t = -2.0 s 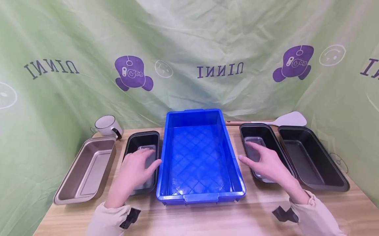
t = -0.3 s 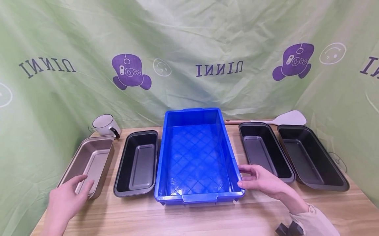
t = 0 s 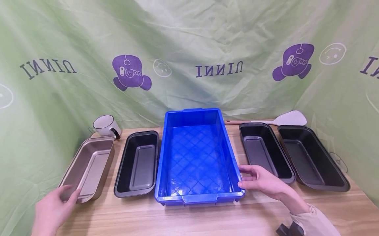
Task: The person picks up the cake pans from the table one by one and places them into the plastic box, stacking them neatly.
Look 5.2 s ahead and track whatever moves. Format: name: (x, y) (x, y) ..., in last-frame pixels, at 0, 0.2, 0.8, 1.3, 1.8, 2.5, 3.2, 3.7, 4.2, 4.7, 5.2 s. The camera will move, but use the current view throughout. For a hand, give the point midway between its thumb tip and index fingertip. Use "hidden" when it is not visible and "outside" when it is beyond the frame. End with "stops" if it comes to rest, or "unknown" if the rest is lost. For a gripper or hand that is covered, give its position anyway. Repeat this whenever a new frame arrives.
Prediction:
rose-gold loaf pan: (86, 169) (86, 169) (86, 170) (87, 170) (89, 170) (82, 169) (90, 153) (108, 141) (138, 128) (163, 127) (183, 131)
left hand: (72, 189) (64, 192) (53, 203) (59, 204) (63, 205) (59, 204) (68, 190) (85, 175) (116, 159) (141, 154) (163, 151)

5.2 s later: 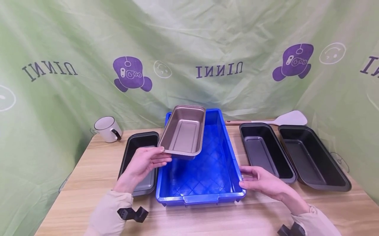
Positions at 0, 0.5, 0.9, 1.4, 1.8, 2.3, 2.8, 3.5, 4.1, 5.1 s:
rose-gold loaf pan: (184, 131) (191, 140) (197, 143) (201, 144) (201, 148) stops
black loaf pan: (139, 162) (139, 162) (139, 162) (139, 162) (139, 162) (139, 162) (139, 162) (139, 162) (139, 162) (135, 171)
left hand: (164, 152) (175, 153) (182, 160) (183, 169) (184, 173) (182, 168) (161, 158) (122, 179) (113, 195) (124, 198)

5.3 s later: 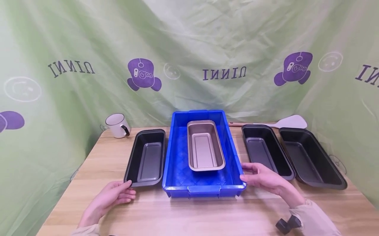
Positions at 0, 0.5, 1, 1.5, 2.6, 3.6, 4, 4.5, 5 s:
black loaf pan: (146, 158) (147, 157) (147, 158) (145, 158) (141, 157) (139, 148) (143, 142) (159, 134) (177, 130)
left hand: (132, 187) (132, 186) (132, 186) (129, 185) (126, 182) (124, 174) (128, 168) (144, 158) (163, 151)

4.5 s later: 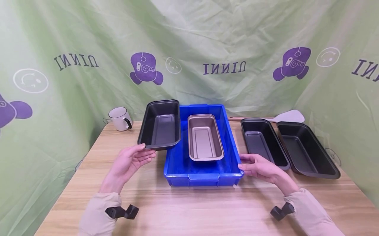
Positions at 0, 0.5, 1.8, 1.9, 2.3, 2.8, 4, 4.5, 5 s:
black loaf pan: (161, 125) (178, 122) (204, 133) (204, 134) (204, 135) stops
left hand: (146, 147) (165, 142) (194, 150) (194, 153) (195, 158) (191, 161) (169, 150) stops

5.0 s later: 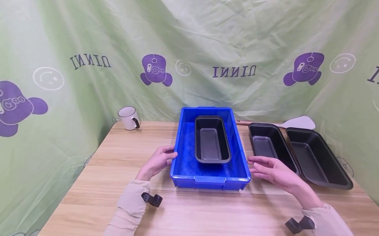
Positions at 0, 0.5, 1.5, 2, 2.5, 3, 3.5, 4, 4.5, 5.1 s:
black loaf pan: (317, 159) (317, 159) (317, 159) (317, 159) (317, 159) (317, 159) (319, 160) (324, 161) (327, 157) (328, 148)
right hand: (254, 164) (286, 165) (352, 181) unknown

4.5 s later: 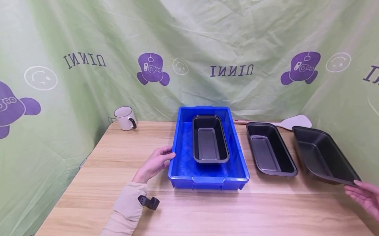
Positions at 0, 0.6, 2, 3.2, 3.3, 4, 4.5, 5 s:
black loaf pan: (324, 156) (325, 147) (270, 125) (221, 130) (219, 131) (211, 134) (209, 137) (209, 140)
right hand: (358, 184) (353, 174) (300, 149) (243, 145) (241, 145) (226, 151) (225, 160) (226, 155)

